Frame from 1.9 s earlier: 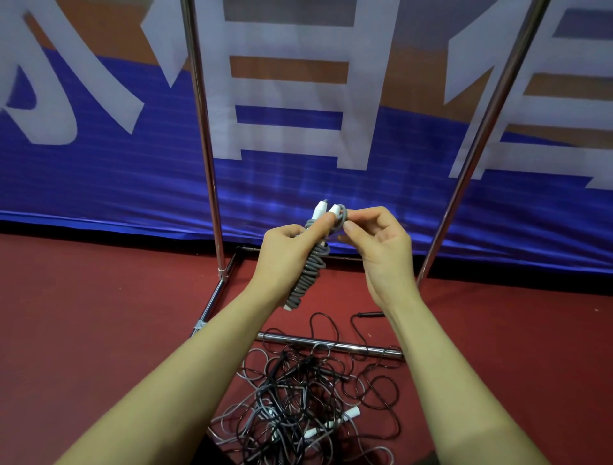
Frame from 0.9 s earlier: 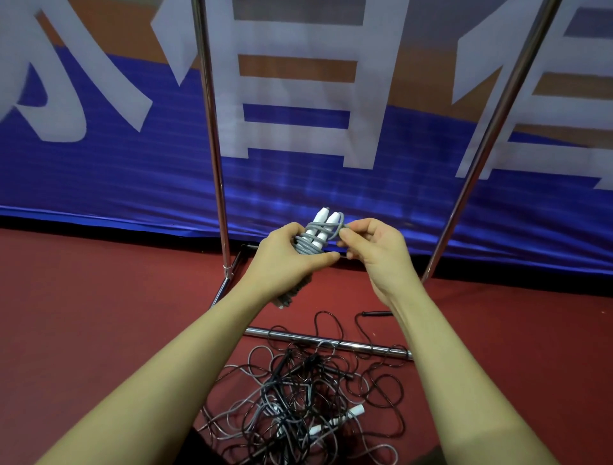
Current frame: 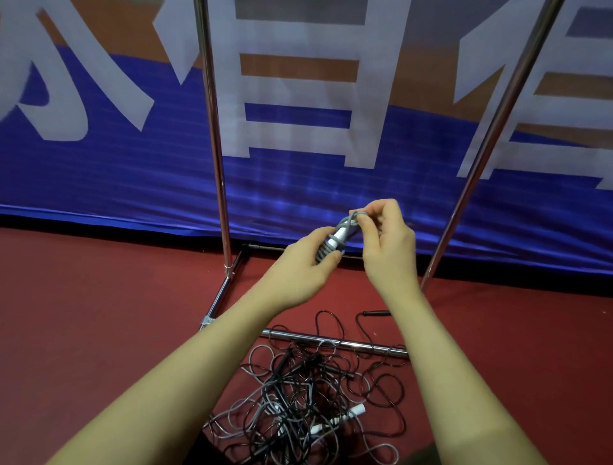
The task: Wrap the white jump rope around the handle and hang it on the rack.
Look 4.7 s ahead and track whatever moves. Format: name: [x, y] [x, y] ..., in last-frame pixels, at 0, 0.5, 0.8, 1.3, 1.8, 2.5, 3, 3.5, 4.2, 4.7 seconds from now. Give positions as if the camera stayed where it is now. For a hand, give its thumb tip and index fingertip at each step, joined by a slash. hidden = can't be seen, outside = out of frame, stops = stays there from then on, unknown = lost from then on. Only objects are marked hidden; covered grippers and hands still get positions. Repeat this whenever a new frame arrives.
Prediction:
white-handled gray jump rope: [328, 248] [331, 254] [334, 252] [315, 249] [313, 249] [313, 255] [311, 256] [290, 159] outside outside
left hand: [339, 252]/[342, 229] [340, 262]/[328, 237] [342, 258]/[340, 203] [330, 254]/[312, 242] [332, 252]/[305, 251] [318, 268]/[307, 255] [318, 268]/[298, 258] [323, 150]/[285, 156] outside outside
right hand: [362, 215]/[362, 216] [368, 211]/[369, 218] [366, 211]/[367, 215] [353, 213]/[355, 216] [347, 220]/[351, 224] [338, 220]/[341, 229] [339, 216]/[345, 220] [331, 88]/[329, 81] outside outside

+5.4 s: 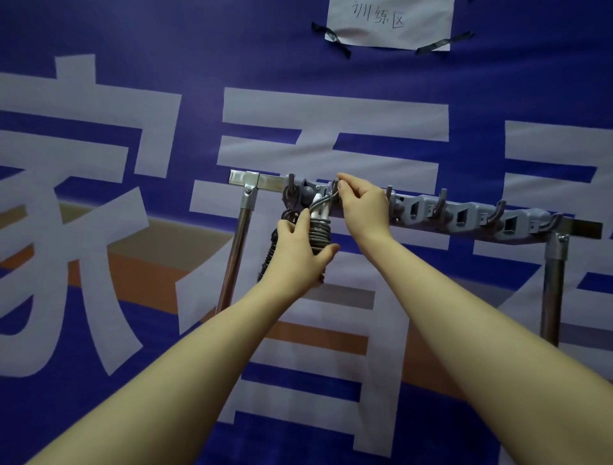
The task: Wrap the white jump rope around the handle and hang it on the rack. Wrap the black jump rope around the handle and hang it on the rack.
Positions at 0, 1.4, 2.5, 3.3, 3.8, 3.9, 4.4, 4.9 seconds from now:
white-handled gray jump rope: [320, 233] [339, 318] hidden hidden hidden hidden hidden hidden
left hand: [335, 239]/[310, 203] outside outside outside outside outside outside outside
right hand: [343, 181]/[340, 172] outside outside outside outside outside outside outside

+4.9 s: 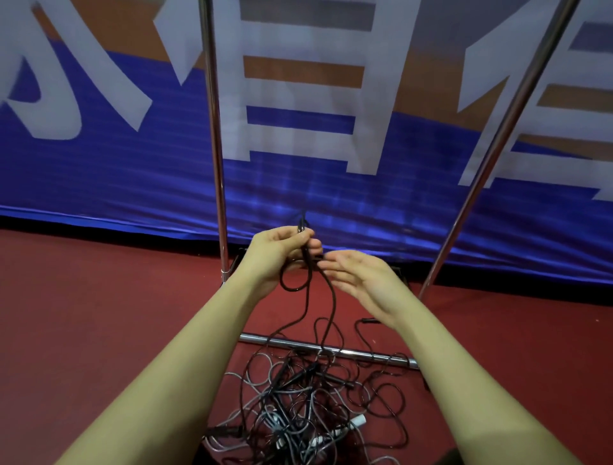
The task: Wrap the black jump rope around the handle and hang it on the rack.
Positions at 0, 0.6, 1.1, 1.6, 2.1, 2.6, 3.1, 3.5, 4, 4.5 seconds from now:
black jump rope: [307, 261] [305, 246] [321, 244] [308, 252] [345, 260] [329, 264] [316, 263] [331, 271] [315, 270] [319, 265]
left hand: [310, 233]/[314, 234] [291, 219]/[290, 225] [297, 196]/[299, 201] [279, 198]/[280, 202] [329, 252]/[341, 268] [337, 247]/[342, 250] [291, 206]/[295, 211] [337, 265]/[347, 271] [323, 237]/[331, 240] [295, 219]/[294, 222]
right hand: [335, 256]/[324, 255] [341, 253]/[341, 257] [332, 270]/[322, 243] [304, 277]/[299, 283] [359, 225]/[356, 220] [372, 229]/[361, 229] [311, 278]/[305, 275] [364, 230]/[359, 225] [363, 236]/[343, 243] [300, 284]/[299, 269]

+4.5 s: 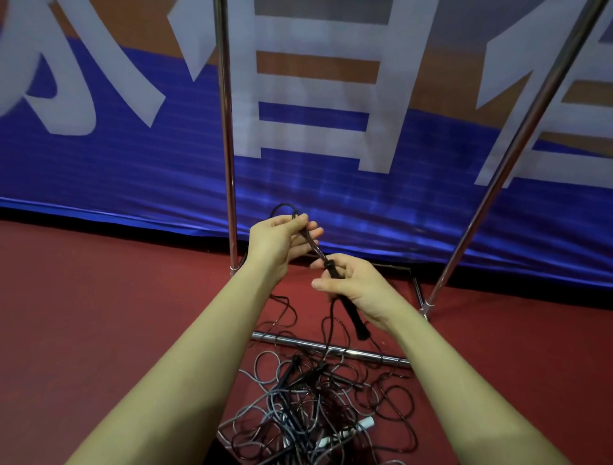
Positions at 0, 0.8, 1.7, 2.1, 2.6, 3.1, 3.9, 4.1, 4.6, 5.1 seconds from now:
black jump rope: [330, 266] [375, 265] [375, 271] [378, 270] [352, 268] [363, 264] [373, 272] [379, 270] [351, 281] [373, 276]
left hand: [307, 218]/[306, 220] [346, 272]/[352, 276] [340, 248]/[349, 258] [340, 238]/[348, 236] [318, 209]/[322, 205] [306, 198]/[307, 203] [357, 258]/[373, 269] [359, 270]/[365, 272] [321, 210]/[327, 208] [347, 238]/[358, 244]
right hand: [311, 284]/[310, 269] [391, 225]/[382, 219] [383, 224]/[382, 223] [386, 226]/[373, 223] [336, 263]/[332, 258] [347, 269]/[347, 267] [388, 224]/[384, 219] [398, 224]/[393, 218] [335, 279]/[319, 272] [379, 238]/[380, 232]

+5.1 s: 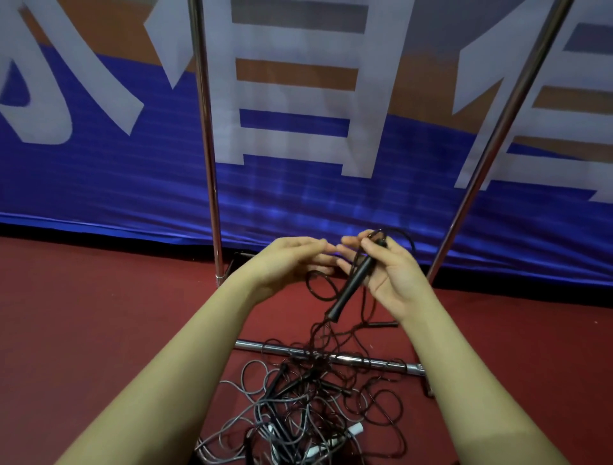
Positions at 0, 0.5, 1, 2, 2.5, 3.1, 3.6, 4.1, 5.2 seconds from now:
black jump rope: [352, 282] [355, 274] [358, 271] [326, 296] [359, 288] [341, 297] [347, 294] [353, 289] [341, 275]
left hand: [326, 244]/[337, 249] [303, 261]/[310, 260] [329, 288]/[333, 294] [282, 215]/[283, 219] [333, 279]/[344, 277] [317, 223]/[312, 224] [315, 240]/[327, 256] [330, 260]/[337, 261] [325, 239]/[344, 270]
right hand: [358, 243]/[358, 237] [379, 232]/[380, 228] [379, 231]/[380, 226] [308, 294]/[302, 295] [370, 239]/[369, 235] [333, 270]/[320, 269] [351, 247]/[346, 246] [376, 237]/[364, 233] [361, 236]/[359, 234]

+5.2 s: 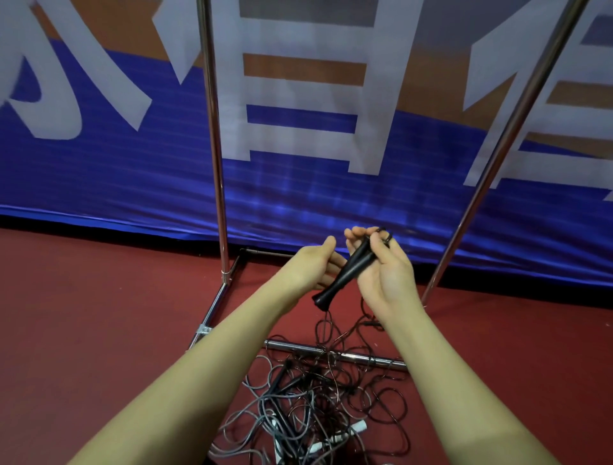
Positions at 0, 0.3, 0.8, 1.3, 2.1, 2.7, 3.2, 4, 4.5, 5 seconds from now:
black jump rope: [347, 272] [360, 257] [318, 248] [329, 256] [335, 249] [338, 246] [333, 251] [304, 240] [295, 237] [297, 241]
left hand: [331, 236]/[350, 267] [342, 232]/[343, 281] [303, 223]/[293, 263] [316, 230]/[293, 263] [321, 224]/[310, 261] [318, 227]/[319, 242] [326, 220]/[311, 265] [325, 190]/[302, 229] [294, 195]/[302, 217] [288, 197]/[288, 216]
right hand: [368, 233]/[366, 231] [373, 228]/[373, 225] [369, 238]/[348, 244] [358, 239]/[347, 251] [356, 240]/[356, 241] [356, 236]/[356, 237] [344, 246]/[338, 242] [331, 249]/[321, 269] [326, 257]/[326, 252] [321, 253]/[326, 278]

